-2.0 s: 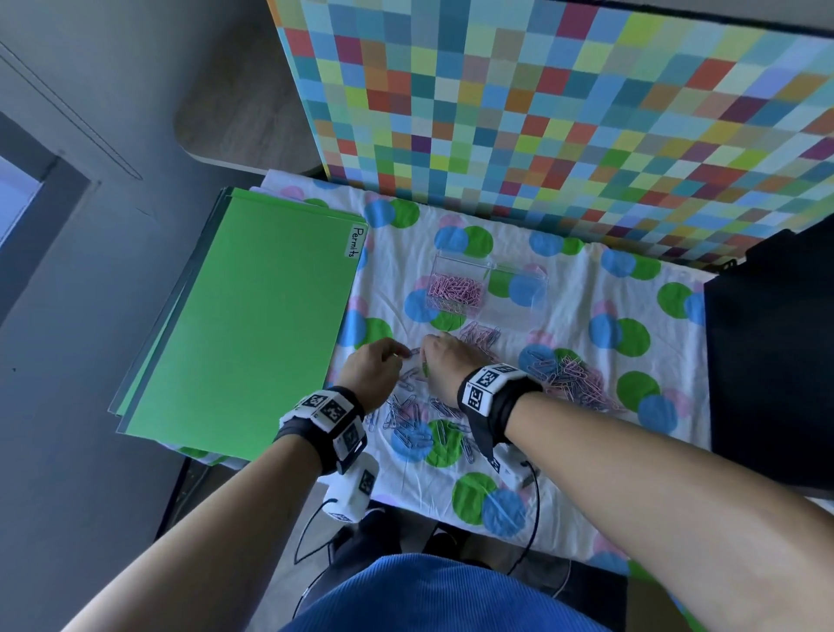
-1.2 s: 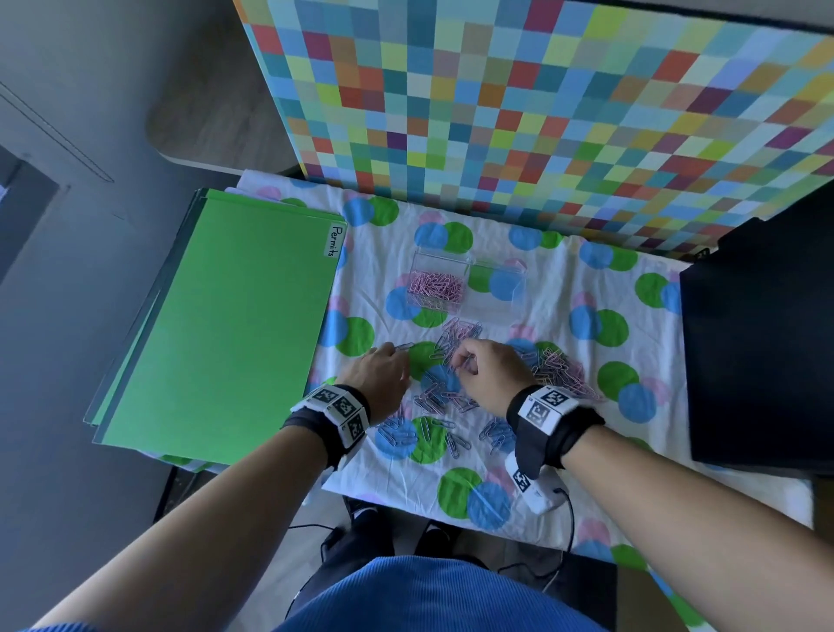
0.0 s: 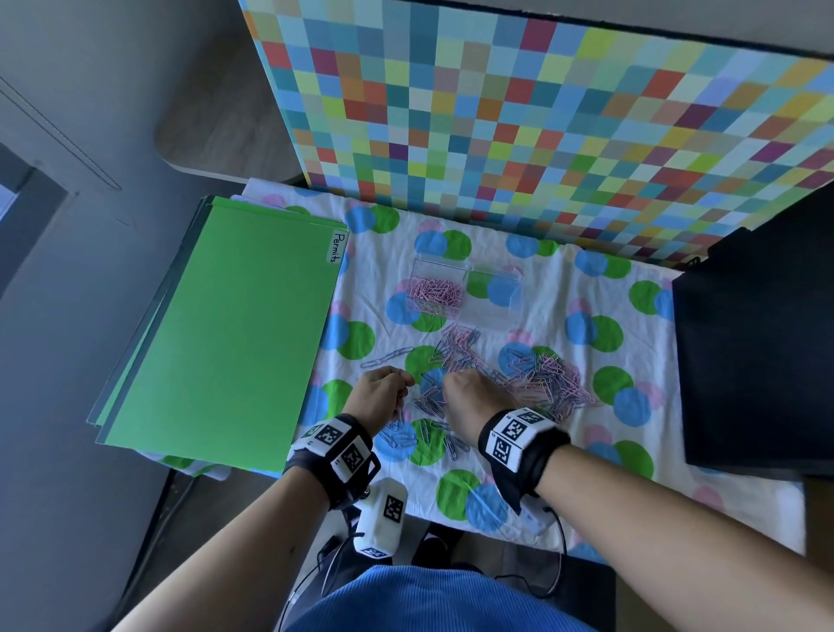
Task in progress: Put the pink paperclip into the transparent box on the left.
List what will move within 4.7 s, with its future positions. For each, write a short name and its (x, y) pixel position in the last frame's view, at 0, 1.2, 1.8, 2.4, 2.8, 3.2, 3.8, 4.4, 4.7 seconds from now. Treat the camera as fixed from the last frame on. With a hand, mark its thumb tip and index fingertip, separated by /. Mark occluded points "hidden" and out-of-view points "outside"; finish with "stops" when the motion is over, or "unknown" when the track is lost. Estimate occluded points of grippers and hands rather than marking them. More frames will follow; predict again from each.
left hand: (393, 386)/(411, 387) (430, 328)/(445, 328) (433, 282)/(448, 276) (385, 425)/(410, 401) (412, 401)/(416, 397) (427, 384)/(424, 383) (411, 393)/(433, 373) (425, 397)/(425, 397) (432, 403)/(427, 400)
right hand: (460, 403)/(453, 402) (469, 347)/(444, 315) (484, 400)/(467, 389) (465, 437)/(452, 420) (452, 423)/(456, 425) (439, 413)/(447, 416) (437, 406)/(441, 408) (466, 371)/(458, 376) (443, 403)/(448, 398)

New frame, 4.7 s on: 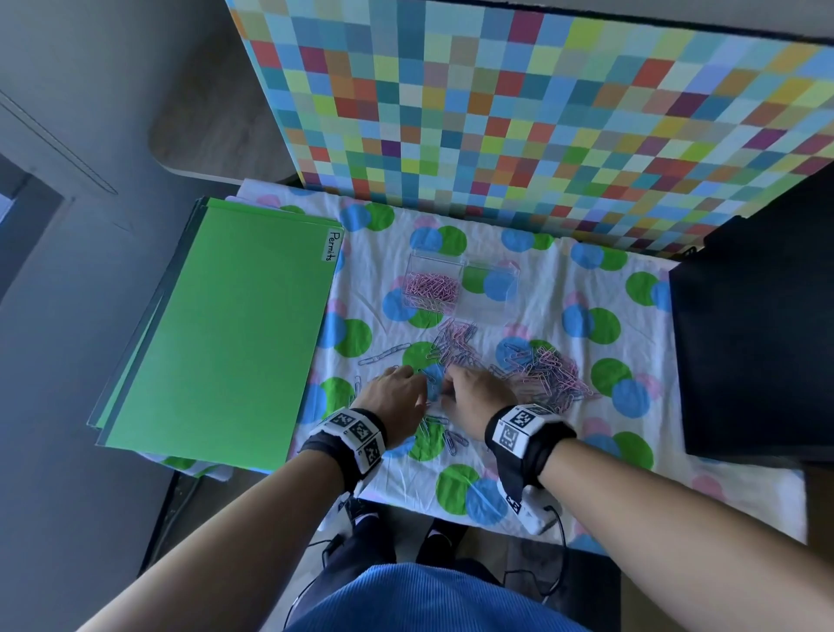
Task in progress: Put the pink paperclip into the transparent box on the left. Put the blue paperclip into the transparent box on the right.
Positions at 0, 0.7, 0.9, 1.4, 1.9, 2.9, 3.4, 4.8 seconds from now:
left hand: (430, 399)/(425, 396) (408, 375)/(413, 378) (397, 368)/(403, 381) (411, 324)/(421, 324) (437, 274)/(446, 270) (422, 350)/(428, 337) (424, 333)/(432, 340) (407, 363)/(420, 358)
right hand: (441, 398)/(446, 393) (440, 368)/(447, 376) (433, 369)/(437, 374) (445, 349)/(439, 316) (496, 363)/(489, 347) (477, 344)/(480, 355) (444, 328)/(450, 347) (475, 379)/(480, 381)

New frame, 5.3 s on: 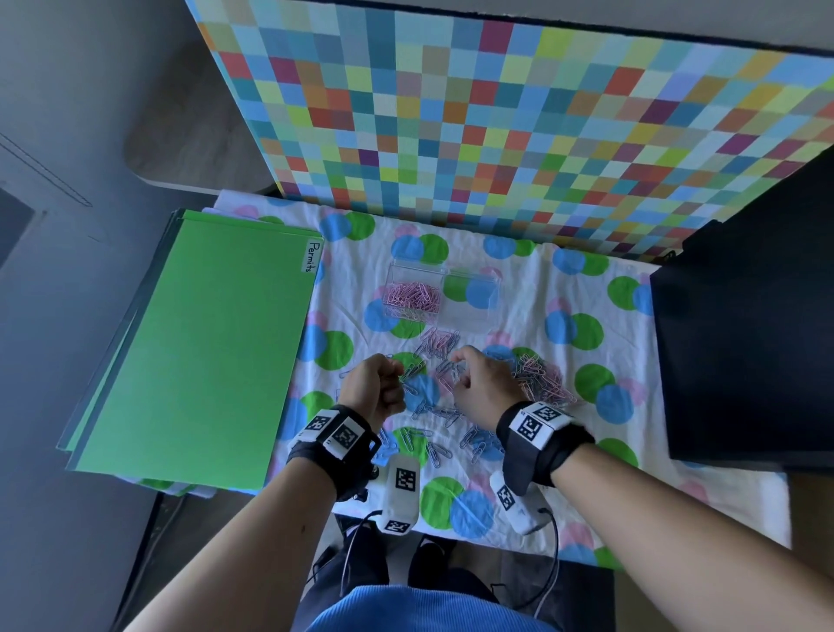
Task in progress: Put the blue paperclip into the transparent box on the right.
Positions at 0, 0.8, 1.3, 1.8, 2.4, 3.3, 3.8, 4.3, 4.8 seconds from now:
left hand: (392, 376)/(393, 375) (384, 387)/(382, 390) (390, 373)/(388, 385) (398, 335)/(411, 333) (419, 262)/(419, 268) (365, 388)/(384, 361) (371, 389)/(390, 370) (389, 385)/(411, 373) (406, 365)/(402, 361)
right hand: (460, 385)/(450, 369) (453, 368)/(448, 375) (459, 356)/(441, 354) (400, 344)/(380, 330) (464, 370)/(446, 345) (484, 376)/(468, 358) (491, 375)/(484, 370) (476, 361)/(449, 344) (470, 351)/(464, 355)

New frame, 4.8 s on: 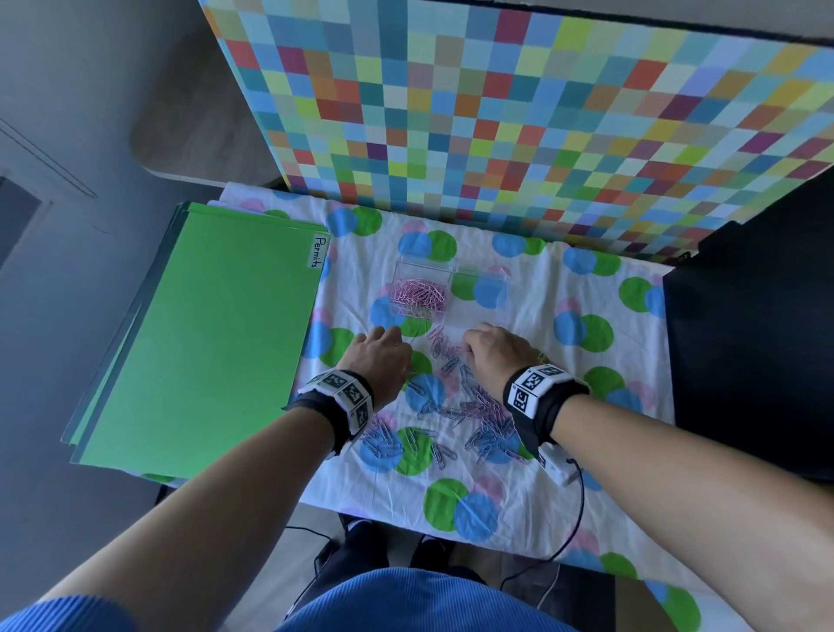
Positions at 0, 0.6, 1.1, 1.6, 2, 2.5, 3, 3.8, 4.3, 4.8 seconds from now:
left hand: (412, 364)/(407, 360) (409, 362)/(409, 364) (402, 355)/(414, 344) (419, 346)/(436, 347) (395, 359)/(400, 365) (398, 366)/(402, 372) (397, 359)/(409, 366) (421, 377)/(441, 347) (403, 390)/(429, 379) (430, 369)/(420, 363)
right hand: (477, 352)/(471, 355) (471, 349)/(457, 346) (473, 360)/(474, 362) (423, 359)/(423, 361) (458, 363)/(438, 347) (451, 389)/(438, 384) (453, 371)/(450, 375) (465, 349)/(466, 352) (454, 348)/(432, 334) (454, 342)/(451, 348)

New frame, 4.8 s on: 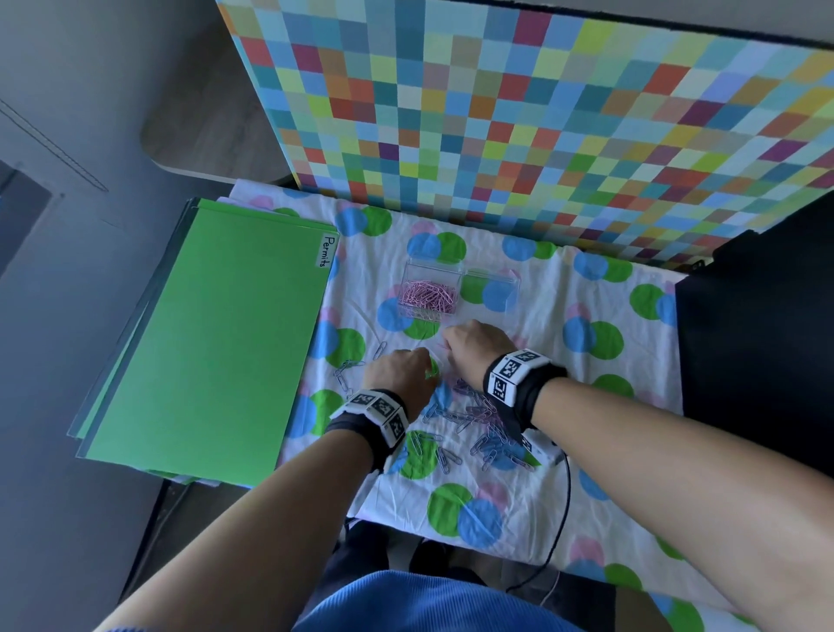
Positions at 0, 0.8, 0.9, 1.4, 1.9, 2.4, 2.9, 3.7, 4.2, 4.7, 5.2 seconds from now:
left hand: (437, 372)/(426, 366) (423, 357)/(419, 364) (423, 354)/(423, 355) (410, 334)/(428, 342) (414, 254)/(426, 266) (463, 338)/(468, 313) (422, 446)/(453, 412) (466, 423)/(461, 418) (439, 413)/(435, 415) (437, 406)/(466, 402) (472, 422)/(467, 426)
right hand: (461, 346)/(458, 351) (457, 354)/(458, 359) (453, 349)/(455, 355) (423, 350)/(428, 350) (517, 356)/(516, 361) (521, 421)/(511, 403) (502, 483)/(500, 426) (491, 411)/(491, 411) (486, 410)/(487, 417) (539, 391)/(523, 386) (502, 417)/(510, 424)

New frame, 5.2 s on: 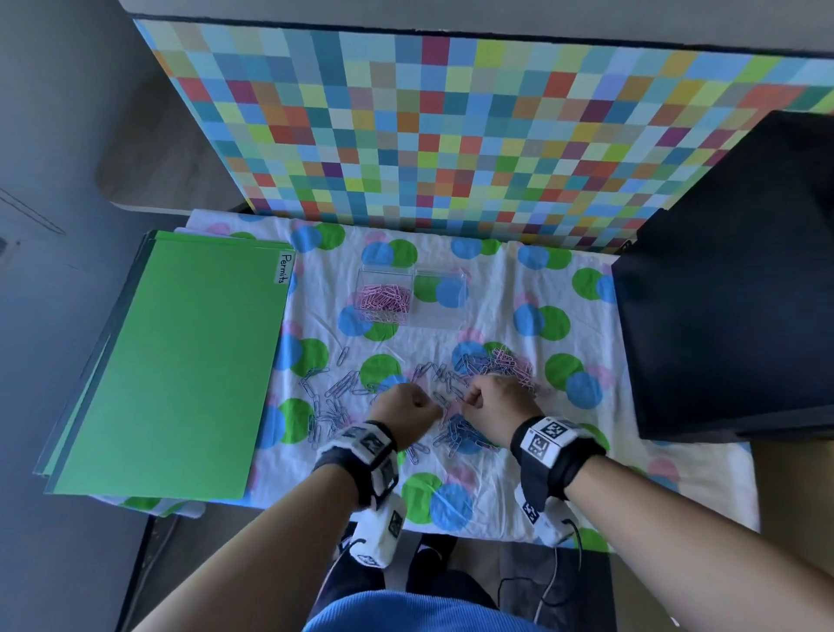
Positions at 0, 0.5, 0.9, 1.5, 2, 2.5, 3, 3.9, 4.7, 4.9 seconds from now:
left hand: (434, 412)/(430, 416) (431, 411)/(429, 409) (426, 398)/(429, 389) (434, 374)/(455, 378) (443, 409)/(443, 410) (399, 421)/(418, 407) (425, 405)/(422, 404) (420, 381)/(421, 385) (432, 372)/(461, 379) (426, 361)/(452, 368)
right hand: (462, 403)/(471, 409) (458, 399)/(467, 405) (467, 388)/(464, 376) (435, 376)/(431, 372) (485, 410)/(470, 408) (493, 415)/(484, 391) (488, 445)/(490, 447) (491, 422)/(487, 422) (454, 388)/(437, 376) (480, 360)/(454, 341)

